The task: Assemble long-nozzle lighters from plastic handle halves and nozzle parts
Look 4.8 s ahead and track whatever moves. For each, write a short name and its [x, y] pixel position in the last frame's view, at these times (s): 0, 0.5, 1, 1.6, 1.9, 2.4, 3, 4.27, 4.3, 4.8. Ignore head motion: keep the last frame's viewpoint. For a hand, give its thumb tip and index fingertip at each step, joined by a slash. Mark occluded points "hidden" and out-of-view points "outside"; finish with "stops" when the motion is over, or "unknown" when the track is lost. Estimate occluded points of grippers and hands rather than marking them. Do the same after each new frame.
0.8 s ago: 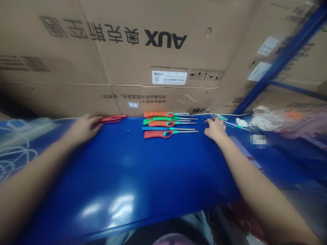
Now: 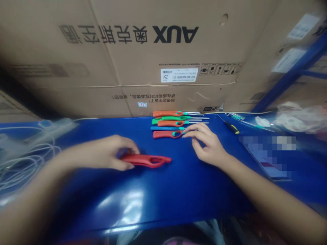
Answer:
red plastic handle half: [146, 160] [166, 157] [168, 150] [170, 142] [169, 148] [169, 148] [170, 149] [171, 146] stops
red plastic handle half: [146, 163] [166, 158] [167, 152] [171, 159] stops
left hand: [136, 152]/[135, 143] [162, 164]/[165, 154] [159, 159]/[164, 147] [159, 156]/[162, 140] [159, 155]/[162, 144] [160, 155]/[165, 147] [163, 160]/[169, 152] [162, 165]/[170, 155] [162, 167]/[171, 155] [162, 166]/[173, 157]
right hand: [194, 138]/[184, 138] [179, 166]/[178, 162] [181, 157]/[183, 156] [186, 138]/[186, 140] [184, 143]/[188, 148] [181, 152]/[186, 156] [182, 155]/[180, 156] [251, 116]/[254, 111] [250, 118]/[252, 113] [246, 123]/[247, 119]

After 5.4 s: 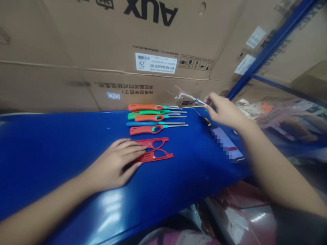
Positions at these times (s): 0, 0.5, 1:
red plastic handle half: [150, 142] [150, 142] [141, 140]
metal nozzle with white wires: [195, 99] [161, 128] [158, 136]
left hand: [139, 163]/[149, 154] [138, 156]/[144, 146] [135, 145]/[134, 137]
right hand: [206, 107]/[204, 104] [165, 133]/[170, 135] [164, 141]/[167, 142]

